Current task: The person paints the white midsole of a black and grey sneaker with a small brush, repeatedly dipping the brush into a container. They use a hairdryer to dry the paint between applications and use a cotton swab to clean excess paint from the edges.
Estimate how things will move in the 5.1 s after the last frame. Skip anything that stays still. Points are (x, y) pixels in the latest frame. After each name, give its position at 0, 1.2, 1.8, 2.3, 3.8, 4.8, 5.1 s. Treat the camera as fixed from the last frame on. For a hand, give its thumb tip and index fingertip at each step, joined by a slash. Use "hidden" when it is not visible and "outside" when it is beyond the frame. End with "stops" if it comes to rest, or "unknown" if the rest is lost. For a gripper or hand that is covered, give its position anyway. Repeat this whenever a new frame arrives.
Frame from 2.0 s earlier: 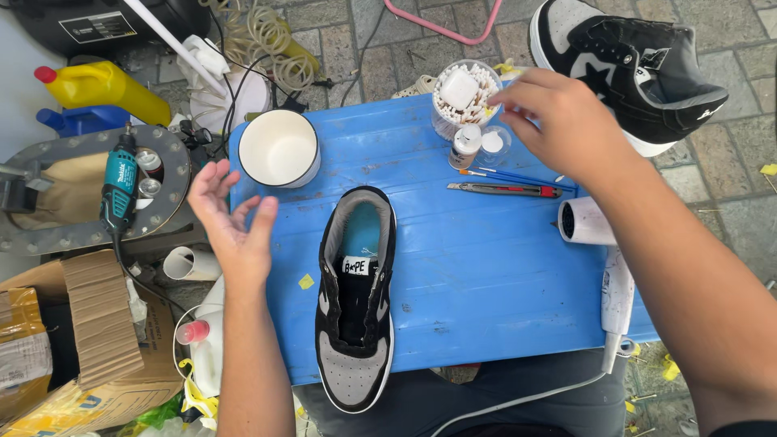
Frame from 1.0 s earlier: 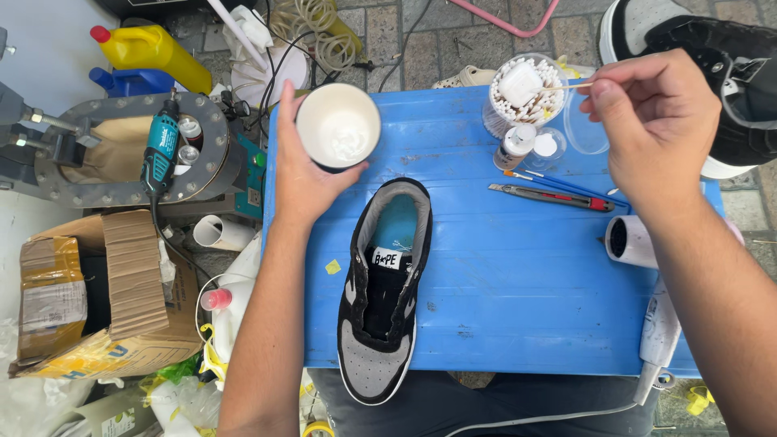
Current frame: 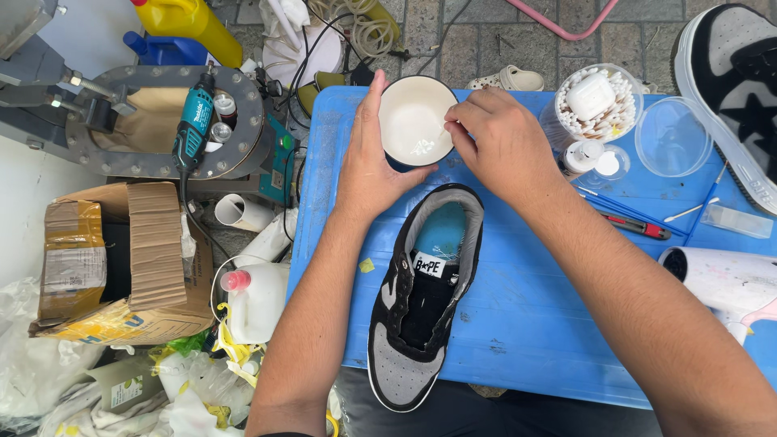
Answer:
cotton swab: (437, 136) (577, 258) (537, 311) (515, 300) (490, 294) stops
left hand: (436, 170)/(376, 70) (466, 310)/(426, 267) (413, 266)/(415, 248) (415, 275)/(414, 256) (426, 280)/(422, 263) stops
right hand: (450, 129)/(455, 122) (589, 264)/(598, 252) (545, 317)/(549, 311) (514, 308)/(509, 292) (494, 297)/(500, 293) stops

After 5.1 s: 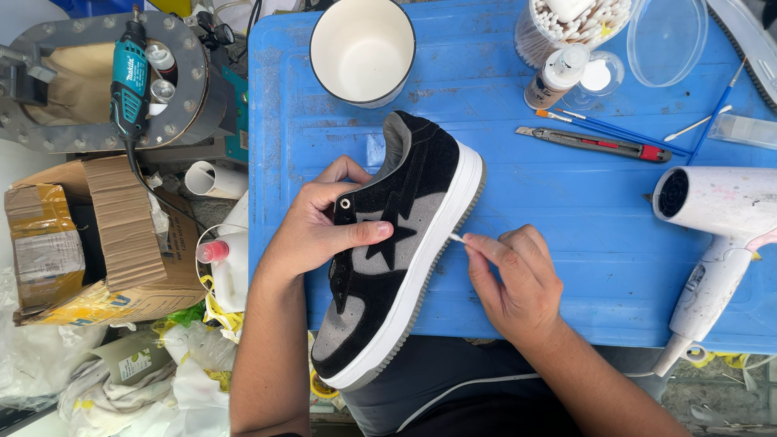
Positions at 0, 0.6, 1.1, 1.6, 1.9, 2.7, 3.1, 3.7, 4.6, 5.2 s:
cotton swab: (461, 240) (479, 235) (474, 236) (467, 236) (463, 237) (458, 240) (454, 246) (454, 245) (455, 243) (458, 239)
right hand: (466, 243)/(469, 239) (482, 239)/(488, 235) (486, 243)/(484, 238) (469, 237)/(476, 235) (465, 239)/(472, 238) (463, 242)/(468, 241) stops

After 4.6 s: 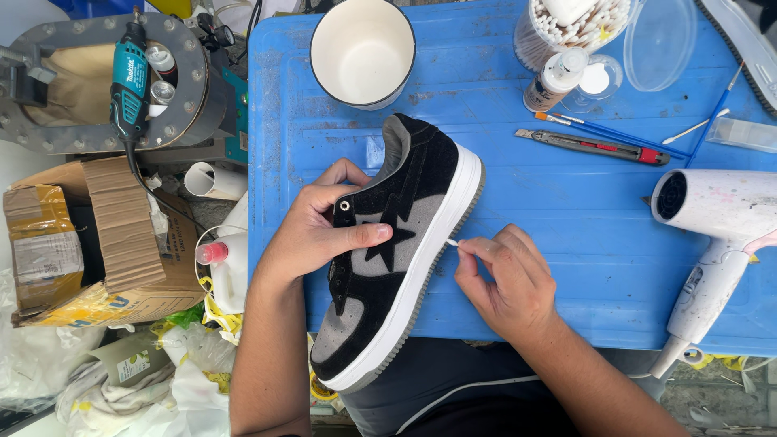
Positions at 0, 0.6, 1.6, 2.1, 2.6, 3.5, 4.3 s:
cotton swab: (455, 244) (458, 241) (517, 250) (479, 261) (468, 266) (461, 273) (465, 267)
right hand: (462, 245)/(466, 245) (461, 244)/(466, 244) (500, 247)/(515, 243) (464, 258)/(475, 252) (455, 256)/(469, 260) (447, 263)/(464, 266) (448, 262)/(465, 262)

